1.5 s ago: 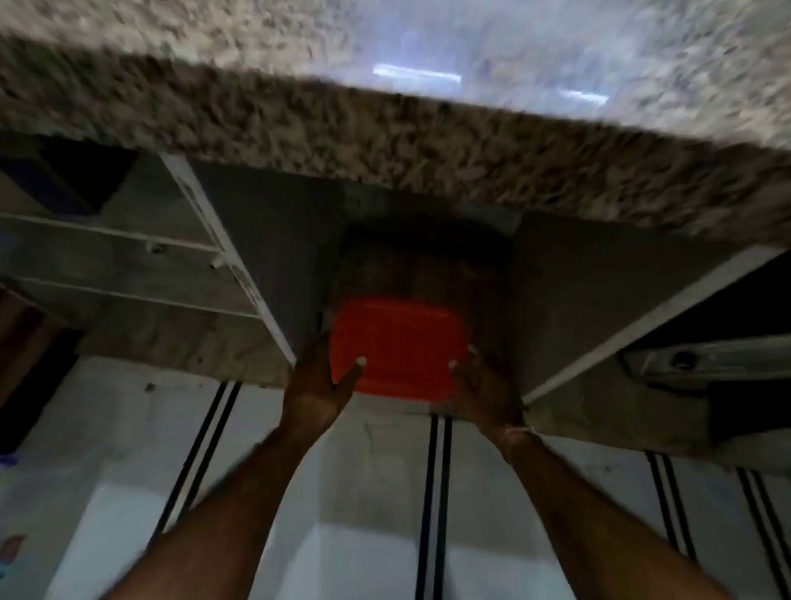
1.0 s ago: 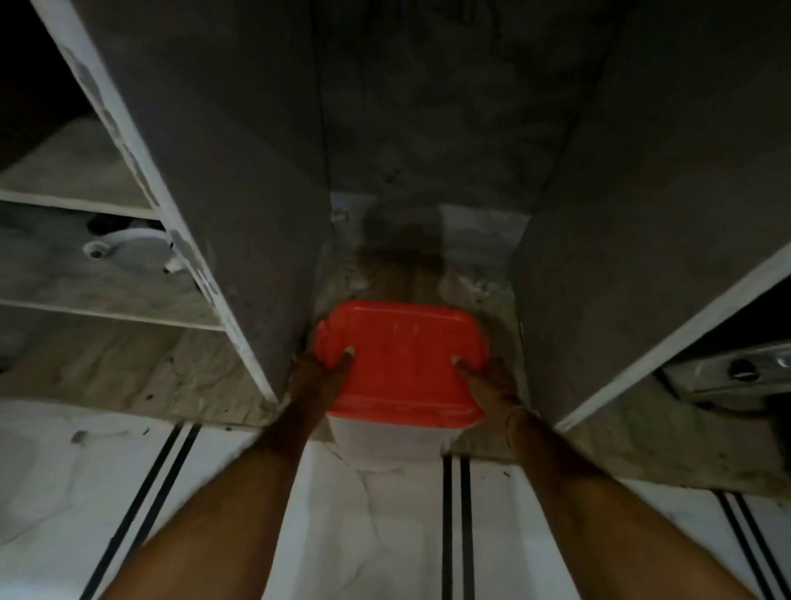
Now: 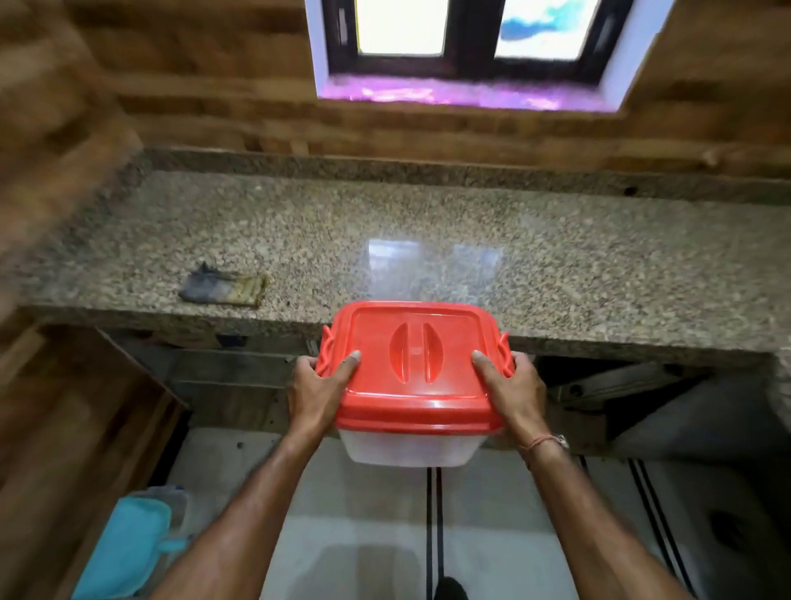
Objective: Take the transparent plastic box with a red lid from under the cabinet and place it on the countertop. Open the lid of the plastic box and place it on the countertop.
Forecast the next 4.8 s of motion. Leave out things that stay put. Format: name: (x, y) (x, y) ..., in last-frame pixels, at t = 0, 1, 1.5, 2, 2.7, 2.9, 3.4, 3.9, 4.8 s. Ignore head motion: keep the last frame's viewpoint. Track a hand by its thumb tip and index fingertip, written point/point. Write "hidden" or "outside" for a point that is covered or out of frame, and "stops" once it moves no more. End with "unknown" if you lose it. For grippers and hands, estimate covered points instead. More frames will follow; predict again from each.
transparent plastic box: (413, 439) (497, 166) (482, 166) (480, 165) (481, 140) (481, 140) (481, 140) (481, 182) (421, 225)
red plastic lid: (415, 362) (468, 183) (466, 186) (466, 187) (464, 176) (462, 162) (558, 129) (622, 227) (578, 267)
left hand: (359, 350)/(329, 364) (420, 166)/(401, 183) (386, 170)/(397, 192) (426, 164)/(394, 159) (424, 156)/(398, 161) (419, 143)/(393, 149) (491, 102)/(462, 114) (553, 181)/(529, 161) (548, 187)/(526, 164)
right hand: (477, 352)/(493, 356) (517, 176)/(530, 187) (525, 164)/(528, 185) (551, 175)/(531, 201) (524, 151)/(527, 167) (514, 136)/(535, 147) (610, 130)/(629, 131) (670, 221)/(685, 221) (615, 263)/(629, 258)

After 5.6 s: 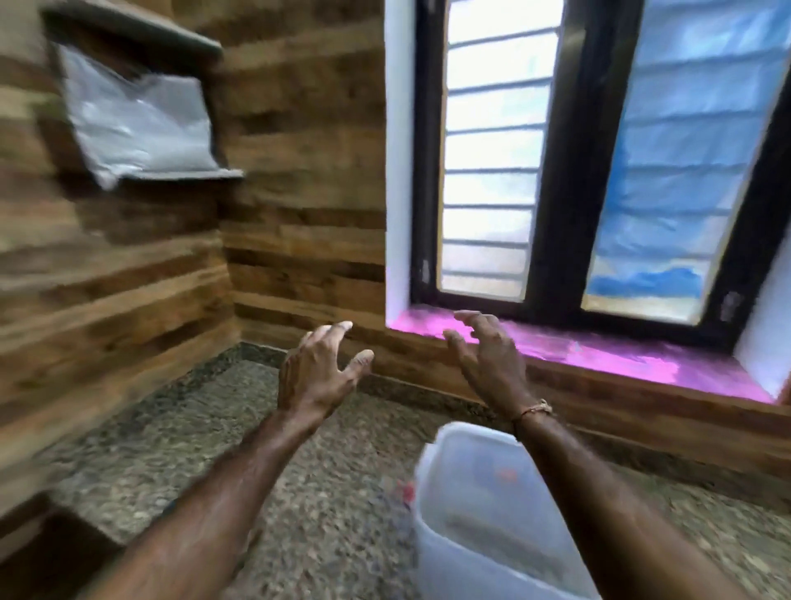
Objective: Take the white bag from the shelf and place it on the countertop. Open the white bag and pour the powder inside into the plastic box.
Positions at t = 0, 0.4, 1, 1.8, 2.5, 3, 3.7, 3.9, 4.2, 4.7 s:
white zippered bag: (142, 124) (142, 124) (142, 124) (137, 139) (199, 156) (281, 324) (314, 503) (308, 511) (303, 518) (326, 488)
left hand: (373, 352)/(350, 323) (200, 226)/(180, 204) (93, 95)/(63, 62) (84, 69)/(60, 53) (135, 68)/(121, 81) (235, 265)/(215, 278) (265, 478)/(243, 484) (250, 499)/(233, 500) (230, 493)/(237, 481) (224, 478)/(224, 478)
right hand: (448, 333)/(453, 321) (278, 215)/(286, 206) (161, 103)/(170, 107) (155, 82)/(158, 86) (225, 83)/(235, 96) (316, 256)/(330, 261) (350, 430)/(354, 431) (326, 454)/(328, 450) (266, 495)/(262, 477) (241, 482)/(244, 492)

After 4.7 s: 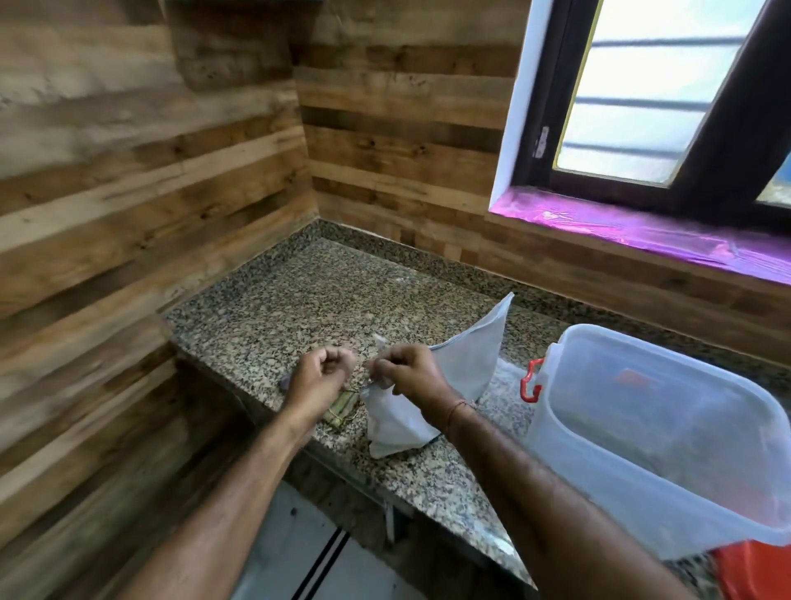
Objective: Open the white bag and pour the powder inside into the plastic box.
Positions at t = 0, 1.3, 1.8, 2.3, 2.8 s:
white zippered bag: (445, 377) (442, 389) (434, 385) (436, 398) (437, 376)
left hand: (356, 360)/(354, 359) (453, 354)/(445, 349) (467, 341)/(461, 356) (473, 344)/(465, 354) (423, 333)/(422, 346)
right hand: (372, 364)/(374, 374) (524, 288)/(526, 286) (480, 335)/(480, 342) (469, 339)/(464, 358) (487, 326)/(501, 316)

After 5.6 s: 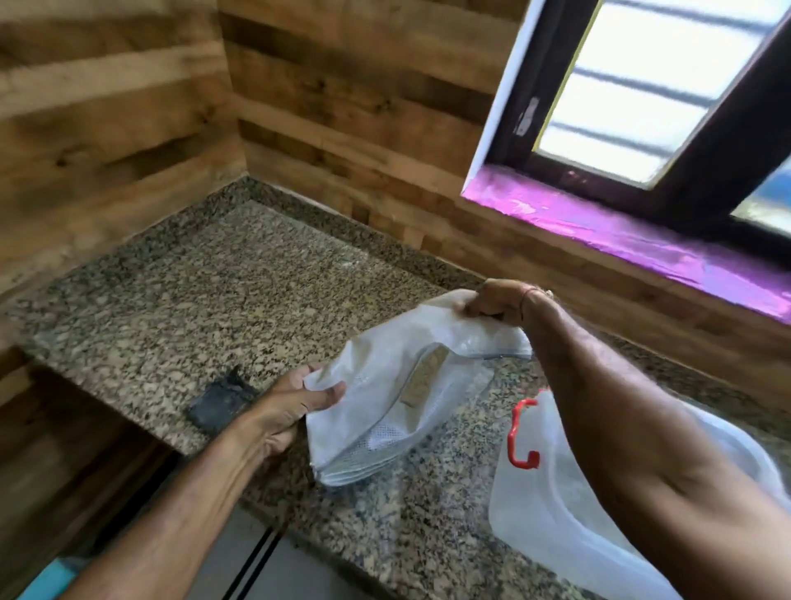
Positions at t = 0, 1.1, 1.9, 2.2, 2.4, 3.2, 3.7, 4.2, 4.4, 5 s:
white zippered bag: (402, 384) (709, 403) (698, 430) (709, 442) (719, 450) (698, 452) (703, 463) (711, 465) (714, 475) (733, 482)
left hand: (353, 392)/(346, 374) (655, 417)/(626, 370) (635, 433)/(579, 360) (621, 440)/(600, 376) (661, 436)/(610, 379) (603, 395)/(602, 393) (586, 394)/(593, 397) (609, 393)/(612, 397) (631, 394)/(629, 397) (737, 410)/(705, 405)
right hand: (458, 313)/(477, 319) outside outside outside outside/(788, 402) outside outside outside outside (784, 434)/outside

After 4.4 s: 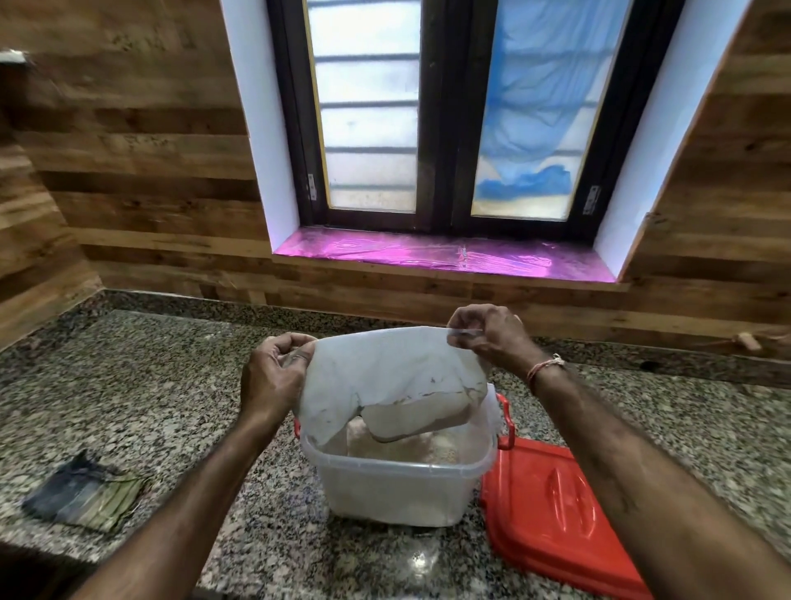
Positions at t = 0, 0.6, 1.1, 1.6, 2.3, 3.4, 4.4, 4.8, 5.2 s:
white zippered bag: (391, 381) (394, 380) (407, 378) (408, 381) (404, 373) (396, 376) (396, 381) (396, 366) (399, 375)
left hand: (312, 343)/(314, 347) (365, 329)/(357, 334) (399, 329)/(392, 336) (427, 318)/(420, 326) (404, 303)/(401, 315) (403, 301)/(394, 325) (410, 309)/(401, 329) (391, 297)/(387, 315) (406, 309)/(400, 324)
right hand: (446, 339)/(450, 337) (428, 339)/(439, 338) (464, 325)/(465, 325) (449, 306)/(446, 297) (449, 356)/(460, 357) (432, 283)/(425, 260) (443, 285)/(439, 264) (428, 297)/(434, 265) (430, 309)/(431, 291)

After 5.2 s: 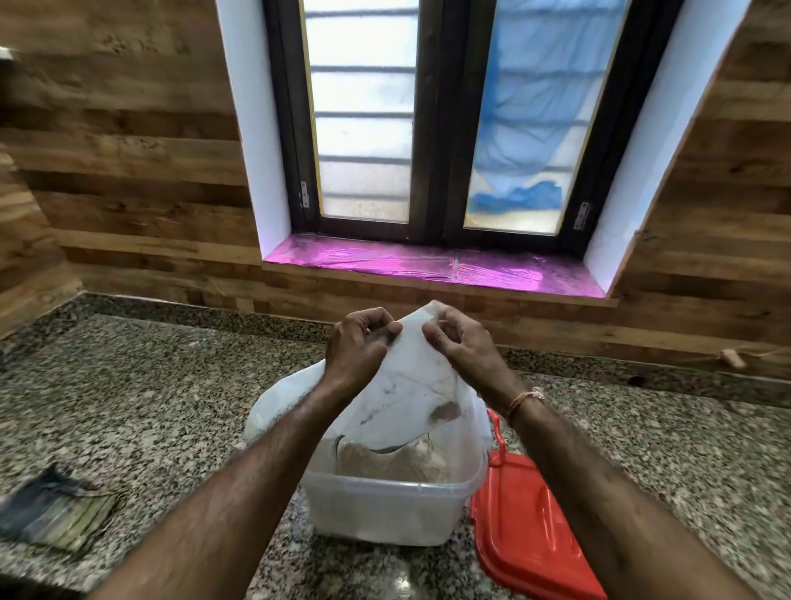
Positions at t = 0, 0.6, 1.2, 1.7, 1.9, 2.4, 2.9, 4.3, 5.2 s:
white zippered bag: (389, 390) (394, 382) (386, 369) (391, 352) (388, 359) (388, 362) (384, 357) (393, 347) (393, 343)
left hand: (397, 323)/(391, 338) (376, 349)/(358, 346) (327, 346)/(307, 337) (340, 391)/(325, 395) (340, 395)/(323, 404) (335, 398)/(326, 393) (326, 391)/(317, 394) (330, 384)/(291, 399) (324, 389)/(330, 397)
right hand: (422, 323)/(423, 305) (428, 326)/(440, 334) (395, 319)/(400, 321) (392, 298)/(398, 309) (355, 303)/(358, 294) (363, 299)/(367, 284) (383, 298)/(388, 305) (405, 283)/(416, 297) (423, 282)/(428, 295)

